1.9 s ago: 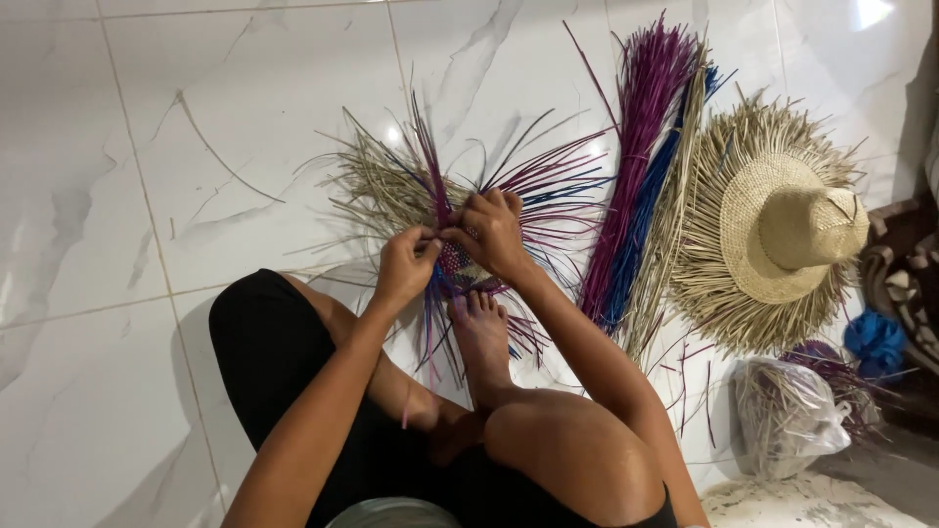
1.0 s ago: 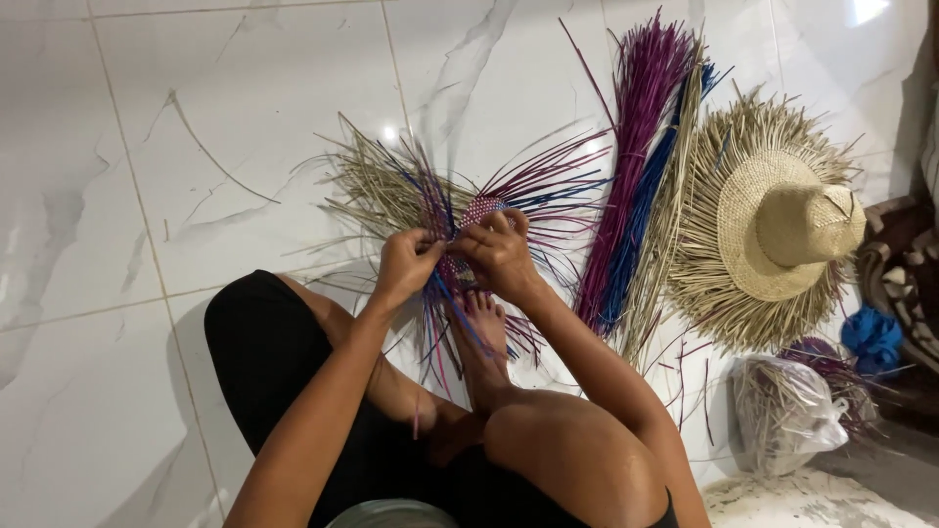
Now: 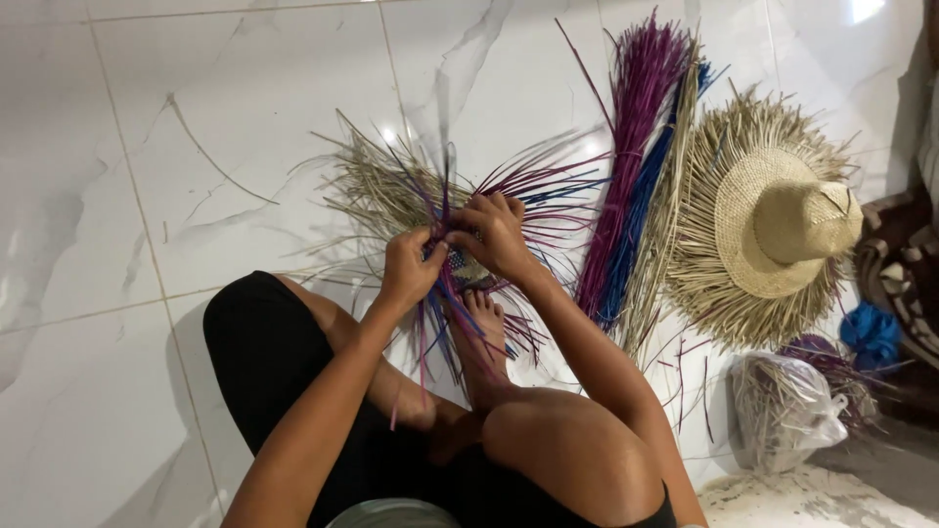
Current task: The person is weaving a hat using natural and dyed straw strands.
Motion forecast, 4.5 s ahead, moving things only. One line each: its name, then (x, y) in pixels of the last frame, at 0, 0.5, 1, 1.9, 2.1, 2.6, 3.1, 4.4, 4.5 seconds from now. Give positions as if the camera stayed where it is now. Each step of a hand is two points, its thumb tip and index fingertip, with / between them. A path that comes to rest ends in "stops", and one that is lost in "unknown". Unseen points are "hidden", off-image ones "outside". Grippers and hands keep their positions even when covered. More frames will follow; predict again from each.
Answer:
left hand: (441, 244)/(437, 249) (452, 244)/(449, 256) (455, 248)/(445, 244) (441, 232)/(428, 251) (452, 259)/(436, 257) (428, 252)/(426, 246) (423, 238)/(426, 234) (425, 240)/(416, 234) (427, 242)/(421, 240)
right hand: (444, 240)/(452, 225) (460, 265)/(466, 270) (452, 244)/(451, 239) (467, 245)/(473, 244) (462, 259)/(464, 274) (456, 261)/(454, 263) (443, 225)/(456, 226) (422, 232)/(446, 228) (425, 235)/(447, 230)

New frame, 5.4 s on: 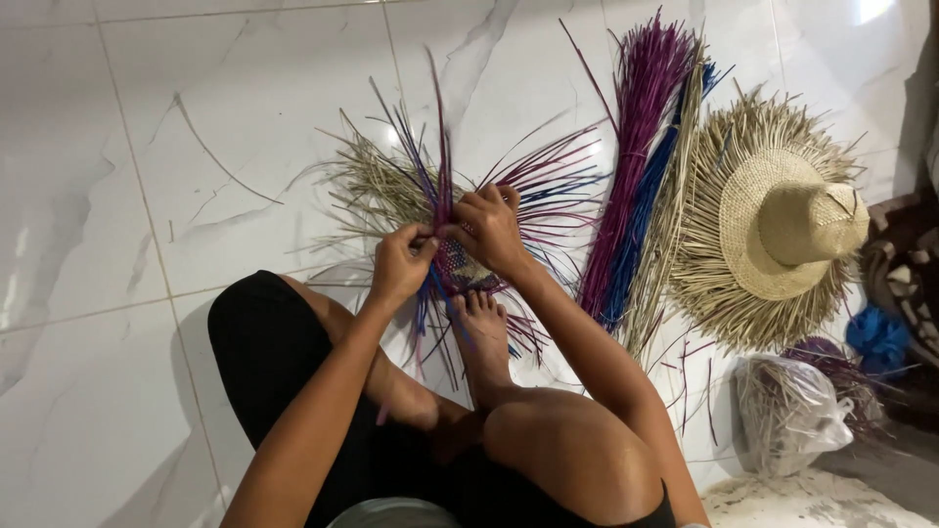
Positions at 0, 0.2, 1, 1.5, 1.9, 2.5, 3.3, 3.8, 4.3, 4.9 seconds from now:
right hand: (436, 230)/(453, 224) (439, 244)/(455, 240) (449, 250)/(452, 247) (448, 249)/(456, 250) (444, 232)/(454, 227) (458, 257)/(462, 260) (417, 283)/(414, 277) (453, 253)/(456, 255) (454, 263)/(444, 232) (424, 229)/(449, 222)

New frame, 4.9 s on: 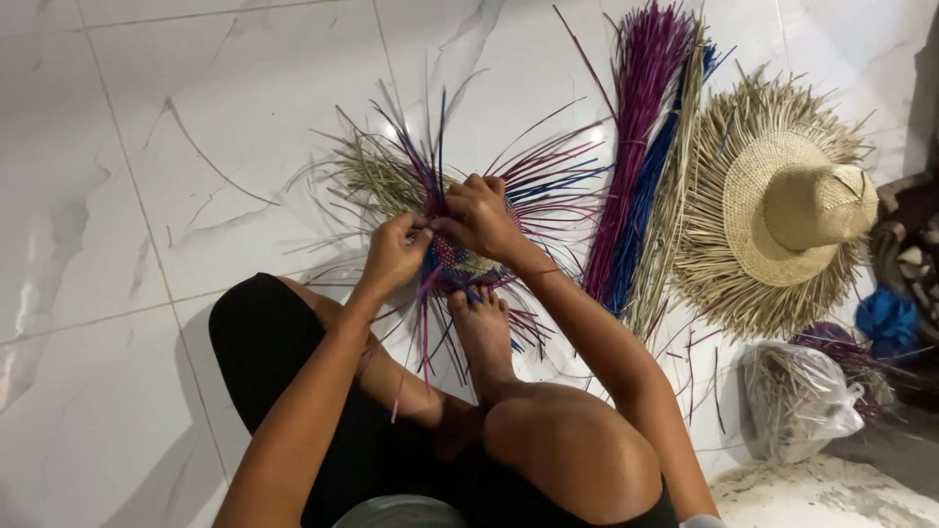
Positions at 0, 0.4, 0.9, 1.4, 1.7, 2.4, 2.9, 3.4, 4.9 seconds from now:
right hand: (427, 230)/(453, 222) (449, 230)/(448, 232) (433, 231)/(449, 219) (432, 230)/(446, 221) (441, 241)/(443, 242) (451, 241)/(454, 245) (447, 246)/(455, 249) (448, 242)/(458, 244) (453, 233)/(451, 226)

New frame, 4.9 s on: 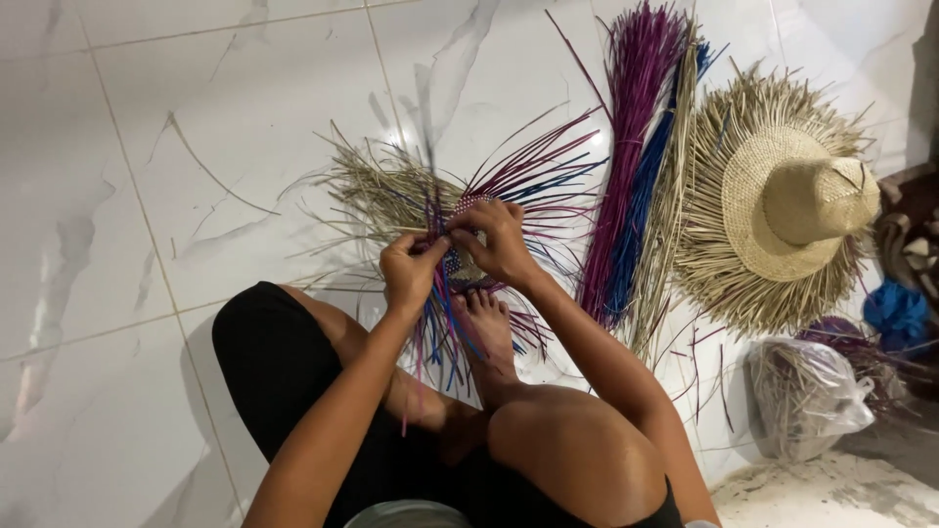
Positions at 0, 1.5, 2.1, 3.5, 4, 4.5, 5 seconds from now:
left hand: (447, 241)/(438, 241) (423, 250)/(417, 244) (420, 247)/(417, 244) (428, 242)/(427, 239) stops
right hand: (451, 236)/(449, 230) (461, 242)/(454, 227) (419, 242)/(437, 232) (437, 248)/(446, 247) (438, 243)/(452, 245) (439, 243)/(452, 243) (432, 246)/(452, 239)

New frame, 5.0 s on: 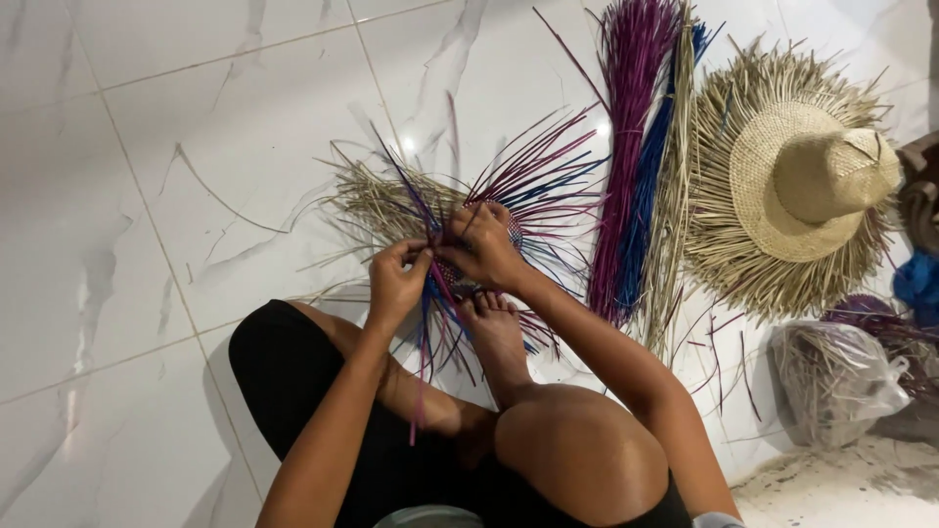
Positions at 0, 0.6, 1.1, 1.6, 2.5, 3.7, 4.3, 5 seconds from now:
left hand: (429, 252)/(430, 245) (428, 251)/(428, 247) (426, 251)/(430, 248) (434, 251)/(433, 246) (443, 250)/(438, 255) (450, 246)/(437, 246) (447, 248)/(439, 257) (425, 265)/(417, 255)
right hand: (430, 254)/(450, 245) (441, 260)/(443, 261) (432, 250)/(449, 252) (433, 246)/(447, 239) (450, 248)/(456, 252) (454, 242)/(452, 241) (453, 249)/(456, 246) (427, 270)/(416, 268)

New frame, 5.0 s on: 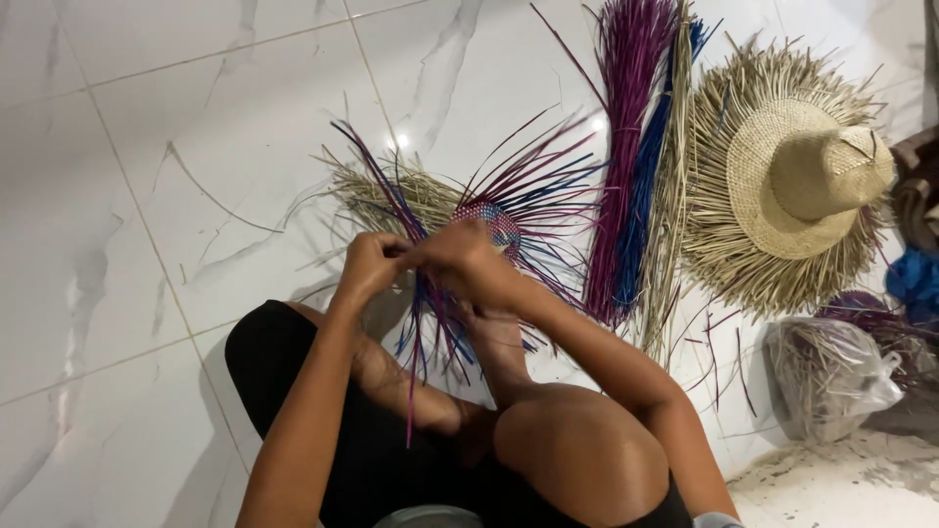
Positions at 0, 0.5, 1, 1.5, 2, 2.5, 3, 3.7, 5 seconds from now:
left hand: (422, 260)/(415, 250) (421, 252)/(418, 247) (418, 247)/(422, 245) (424, 248)/(420, 242) (423, 244)/(422, 244) (428, 248)/(429, 245) (427, 248)/(429, 246) (434, 251)/(435, 245) (440, 255)/(439, 250)
right hand: (424, 265)/(412, 263) (422, 246)/(441, 236) (423, 246)/(438, 242) (428, 237)/(437, 231) (423, 242)/(443, 230) (433, 237)/(445, 240) (444, 243)/(445, 250) (438, 237)/(449, 241) (443, 230)/(450, 237)

